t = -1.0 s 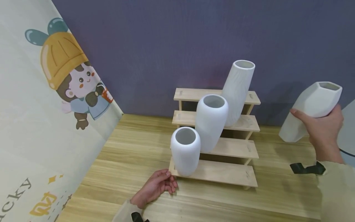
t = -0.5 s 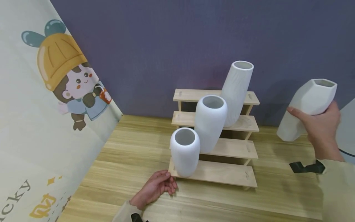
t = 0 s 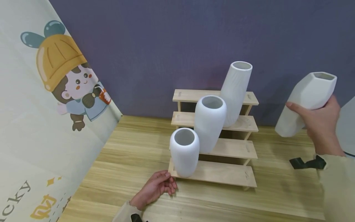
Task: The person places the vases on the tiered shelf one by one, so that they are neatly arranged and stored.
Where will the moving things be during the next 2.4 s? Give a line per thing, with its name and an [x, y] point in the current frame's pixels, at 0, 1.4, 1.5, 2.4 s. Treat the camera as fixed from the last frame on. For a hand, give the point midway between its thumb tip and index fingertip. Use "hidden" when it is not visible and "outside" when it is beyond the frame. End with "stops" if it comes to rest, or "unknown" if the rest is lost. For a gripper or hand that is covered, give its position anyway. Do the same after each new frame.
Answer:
white faceted ceramic vase: [305, 102] [303, 81] [303, 80] [294, 51]
left hand: [172, 179] [172, 179] [172, 179] [183, 169]
right hand: [306, 97] [304, 74] [304, 73] [296, 47]

